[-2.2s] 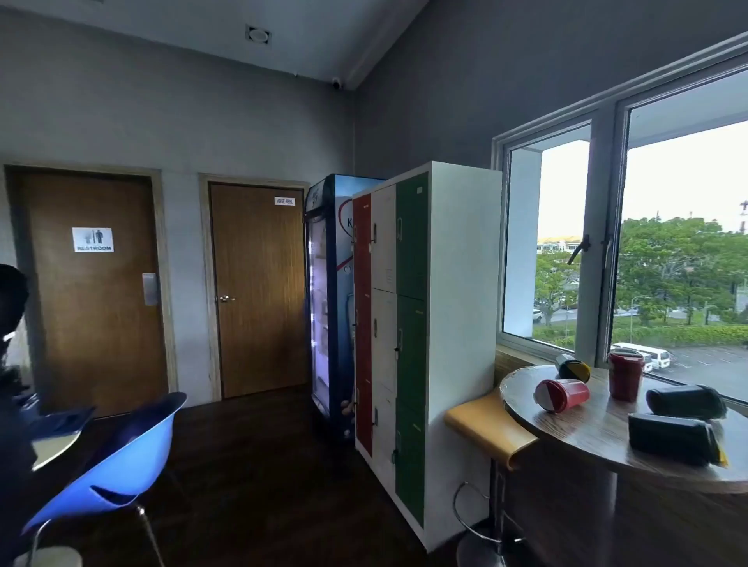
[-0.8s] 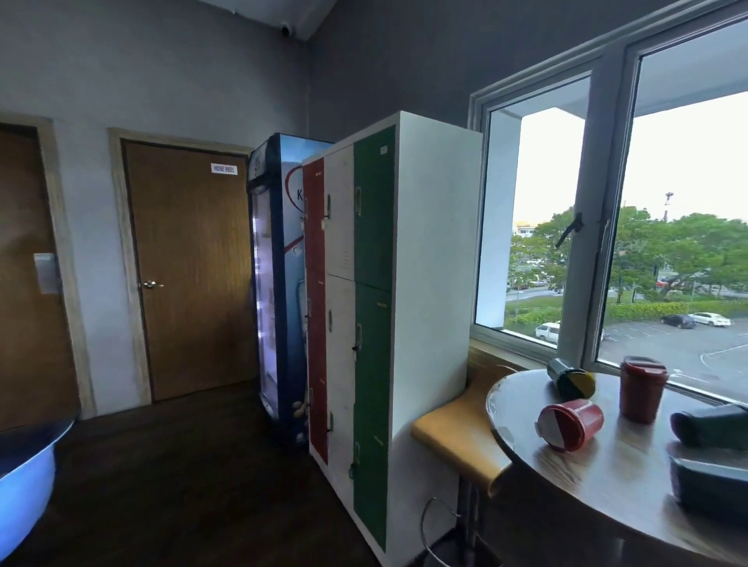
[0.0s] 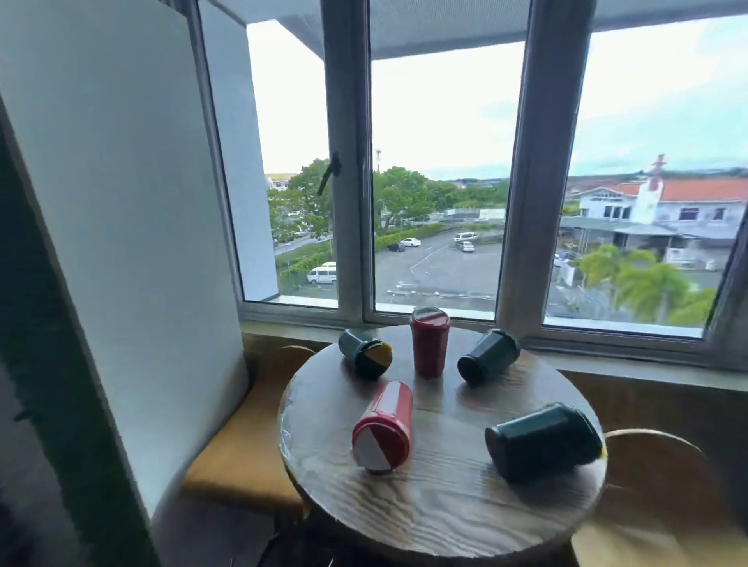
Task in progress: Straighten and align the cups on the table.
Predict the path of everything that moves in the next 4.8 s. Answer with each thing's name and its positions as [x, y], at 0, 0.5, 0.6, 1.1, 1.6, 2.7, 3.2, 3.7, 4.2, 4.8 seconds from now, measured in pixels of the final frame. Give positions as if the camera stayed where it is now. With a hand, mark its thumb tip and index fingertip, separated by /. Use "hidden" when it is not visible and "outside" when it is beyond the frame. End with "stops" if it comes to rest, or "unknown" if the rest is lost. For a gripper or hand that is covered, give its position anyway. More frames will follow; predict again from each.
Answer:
red cup with white lid flap: [383, 426] [383, 426] [383, 426] [391, 420] [390, 424] [395, 389] [404, 388] stops
green cup with yellow lid flap: [543, 443] [543, 443] [543, 443] [542, 443] [472, 385] [460, 393] stops

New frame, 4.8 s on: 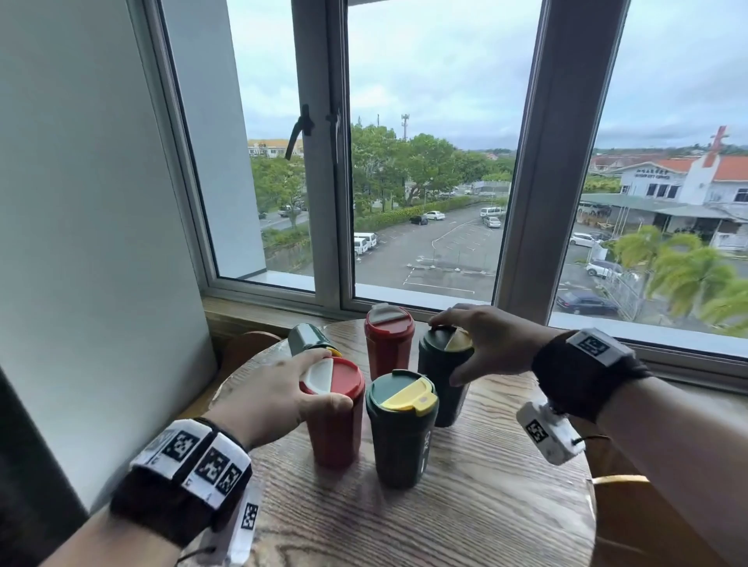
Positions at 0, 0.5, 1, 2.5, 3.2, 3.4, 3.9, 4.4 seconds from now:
green cup with yellow lid flap: [445, 373] [435, 383] [428, 374] [440, 374] stops
green cup with yellow lid flap: [311, 343] [311, 343] [316, 353] [332, 344] [330, 343] [330, 341] [332, 338] [337, 334]
left hand: [352, 401]/[330, 350] [339, 360]/[321, 333] [321, 367]/[331, 328] [335, 321]/[319, 337] [328, 321]/[329, 321] [326, 320]/[328, 322] [326, 315]/[319, 320] [330, 310]/[321, 315]
right hand: [451, 382]/[429, 323] [435, 399]/[418, 338] [443, 389]/[430, 335] [446, 377]/[430, 332] [389, 303]/[374, 292] [379, 312]/[370, 307] [402, 304]/[420, 313] [404, 304]/[418, 314]

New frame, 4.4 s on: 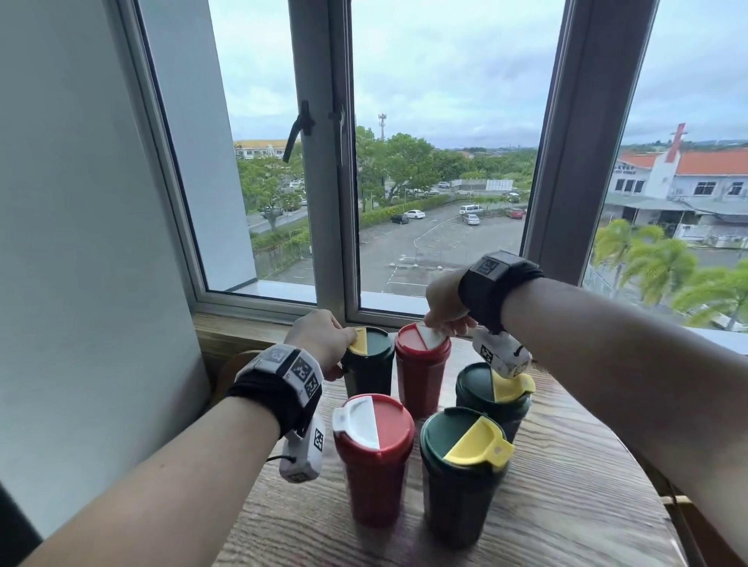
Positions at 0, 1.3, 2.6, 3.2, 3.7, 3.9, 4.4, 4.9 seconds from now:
red cup with white lid flap: [375, 459] [374, 458] [375, 424] [379, 419] [382, 420] [374, 416] stops
green cup with yellow lid flap: [462, 477] [462, 477] [462, 477] [462, 477] [462, 477] [462, 477] [464, 483] [440, 478]
green cup with yellow lid flap: [494, 404] [493, 412] [476, 397] [445, 388] [448, 390] stops
red cup with white lid flap: [422, 366] [447, 376] stops
left hand: [355, 333]/[345, 339] [390, 468]/[359, 376] [357, 387]/[348, 415] [360, 374]/[352, 409] [363, 373]/[351, 406] [370, 375]/[344, 366] [375, 407]/[348, 365] [373, 406]/[346, 363]
right hand: [434, 322]/[454, 333] [499, 424]/[495, 379] [491, 365]/[499, 371] [458, 361]/[472, 368] [465, 364]/[479, 376] [481, 353]/[490, 364] [493, 475]/[477, 434] [449, 508]/[454, 434]

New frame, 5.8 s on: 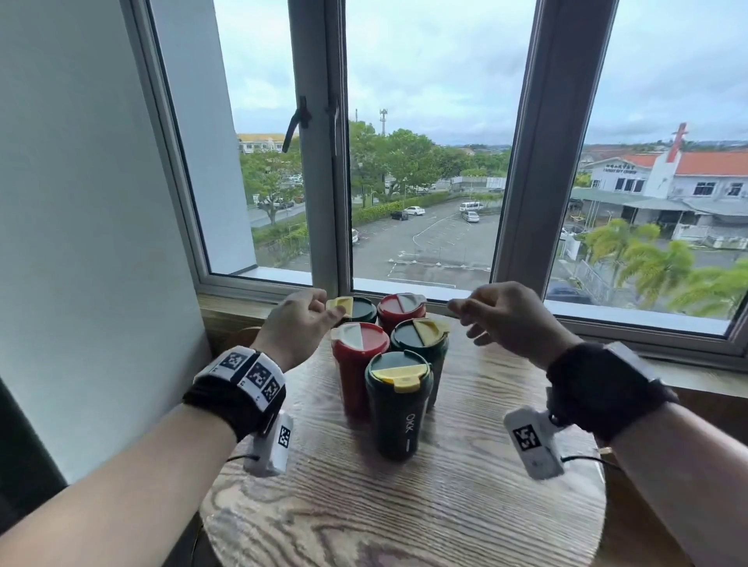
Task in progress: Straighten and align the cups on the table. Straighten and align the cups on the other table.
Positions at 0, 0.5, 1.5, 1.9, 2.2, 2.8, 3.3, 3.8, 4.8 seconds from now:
left hand: [342, 305]/[325, 298] [347, 303]/[334, 316] [351, 301]/[342, 317] [351, 292]/[327, 310] [333, 327]/[323, 331] unknown
right hand: [451, 304]/[466, 325] [414, 296]/[428, 307] [419, 299]/[429, 311] [420, 289]/[430, 289] [496, 340]/[493, 321] unknown

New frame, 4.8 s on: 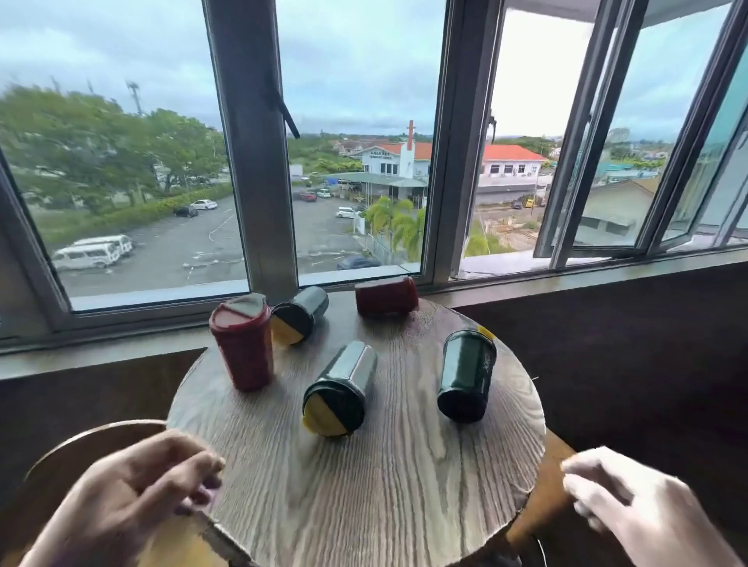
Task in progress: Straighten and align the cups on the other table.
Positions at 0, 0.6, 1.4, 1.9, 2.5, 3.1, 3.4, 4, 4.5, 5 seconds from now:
green cup with yellow lid flap: [340, 389] [348, 388] [350, 388] [352, 384] [347, 359] [352, 350] [351, 349] [353, 348] [352, 348] [344, 347]
green cup with yellow lid flap: [466, 374] [464, 377] [421, 345] [413, 341] stops
red cup with white lid flap: [387, 297] [387, 297] [387, 297] [387, 297] [387, 297] [387, 297] [387, 297] [382, 294] [406, 308] [407, 310]

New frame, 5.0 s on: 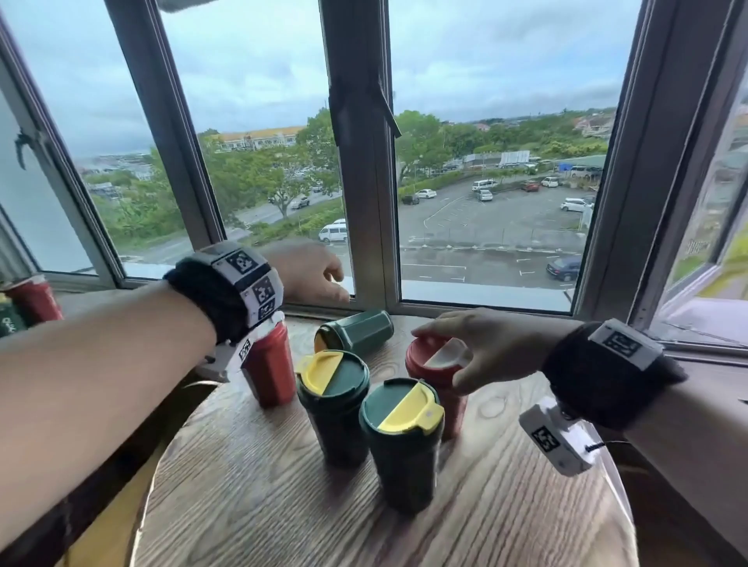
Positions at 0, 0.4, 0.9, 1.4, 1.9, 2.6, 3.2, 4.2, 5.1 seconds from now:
green cup with yellow lid flap: [334, 407] [334, 407] [334, 407] [334, 407] [334, 407] [334, 407] [334, 407] [339, 406] [317, 431]
red cup with white lid flap: [442, 381] [442, 379] [443, 379] [442, 377] [440, 375] [441, 377] [440, 375] [433, 364] [433, 364]
green cup with yellow lid flap: [354, 334] [354, 334] [362, 333] [373, 322] [383, 306] [379, 338] [387, 329] stops
left hand: [352, 295]/[341, 281] [393, 279]/[371, 278] [386, 327]/[357, 314] [394, 317]/[368, 306] [406, 305]/[379, 301] [395, 345]/[385, 328] [421, 298]/[413, 281] [331, 409]/[343, 342] [308, 442]/[322, 367]
right hand: [456, 387]/[411, 333] [455, 387]/[412, 325] [461, 384]/[417, 322] [455, 380]/[415, 320] [443, 385]/[411, 325] [444, 388]/[414, 327] [446, 387]/[417, 320] [429, 371]/[426, 335] [362, 469]/[387, 376]

